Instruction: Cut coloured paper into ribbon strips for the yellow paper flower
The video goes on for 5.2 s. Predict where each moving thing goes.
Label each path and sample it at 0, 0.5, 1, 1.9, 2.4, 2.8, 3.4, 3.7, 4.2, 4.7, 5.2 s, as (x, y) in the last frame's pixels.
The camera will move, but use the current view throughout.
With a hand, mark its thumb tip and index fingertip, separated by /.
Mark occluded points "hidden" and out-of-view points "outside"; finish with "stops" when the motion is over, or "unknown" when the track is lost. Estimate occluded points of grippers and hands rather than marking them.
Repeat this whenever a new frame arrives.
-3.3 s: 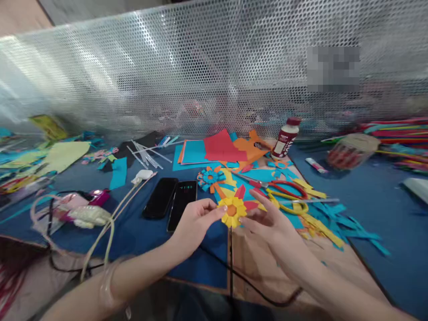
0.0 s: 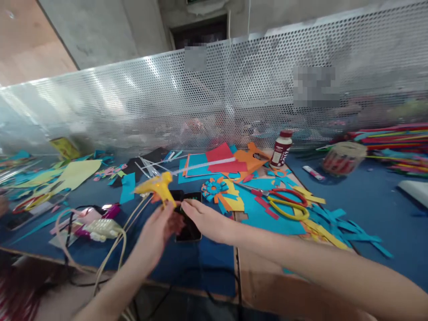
yellow hot glue gun: (158, 186) hidden hidden (105, 193) stops
blue paper strip: (302, 270) (302, 270) (302, 270) (302, 270) (302, 270) (302, 270) (302, 270) (302, 270) (302, 270) (301, 274) (317, 285)
right hand: (180, 204)/(176, 206) (269, 200)/(261, 204) (269, 217)/(262, 219) (236, 239)/(222, 229) (238, 237)/(224, 229) (231, 243)/(221, 232) (237, 241)/(226, 227) (269, 231)/(255, 223) (302, 236)/(290, 229) (312, 270)/(314, 276) (336, 286)/(342, 288)

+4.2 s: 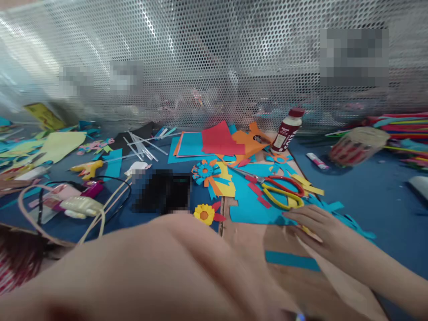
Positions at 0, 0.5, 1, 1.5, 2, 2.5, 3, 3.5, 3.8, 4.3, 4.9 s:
blue paper strip: (292, 260) (283, 263) (297, 275) (281, 255) (240, 230) (236, 226) (237, 230) (233, 229) (232, 227) (189, 225) (183, 218)
right hand: (292, 228)/(281, 219) (295, 261)/(297, 266) (318, 278)/(324, 281) (294, 235)/(287, 229) (255, 237)/(253, 205) (240, 229)/(233, 214) (238, 225)/(230, 222) (234, 224)/(225, 221) (238, 228)/(231, 216) (284, 192)/(288, 197) (286, 191)/(294, 190)

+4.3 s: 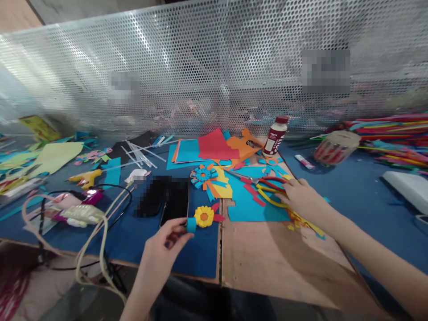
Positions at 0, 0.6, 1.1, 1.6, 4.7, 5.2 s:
blue paper strip: (191, 226) (183, 221) (193, 214) hidden (175, 221) (175, 221)
scissors with red and yellow handles: (266, 186) (266, 184) (276, 180) (304, 160) hidden (299, 177)
blue paper sheet with round hole: (254, 201) (254, 201) (254, 201) (254, 201) (260, 165) (256, 179)
left hand: (190, 233)/(186, 221) (179, 224)/(179, 224) (184, 219)/(185, 221) (175, 206)/(176, 209) (249, 189)/(257, 184) (312, 222)/(295, 214)
right hand: (277, 191)/(281, 196) (279, 190)/(286, 189) (288, 183)/(294, 181) (310, 171)/(306, 171) unknown

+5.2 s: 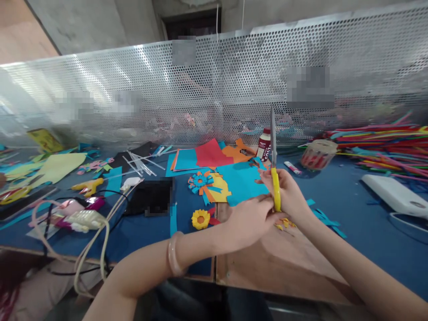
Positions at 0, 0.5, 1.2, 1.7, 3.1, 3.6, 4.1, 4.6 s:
scissors with red and yellow handles: (275, 177) (302, 176) (302, 178) (304, 178) hidden hidden (249, 188) (249, 187)
blue paper sheet with round hole: (243, 181) (243, 176) (248, 177) (251, 184) (209, 100) (220, 108) (222, 112) (222, 112)
left hand: (287, 214)/(277, 210) (268, 203)/(261, 201) (242, 191)/(239, 185) (241, 185)/(244, 186) (196, 132)/(194, 110) (205, 138)/(205, 115) (207, 139)/(208, 118) (207, 139)/(209, 118)
right hand: (258, 174)/(265, 173) (294, 169)/(292, 163) (293, 173)/(284, 169) (288, 173)/(286, 174) unknown

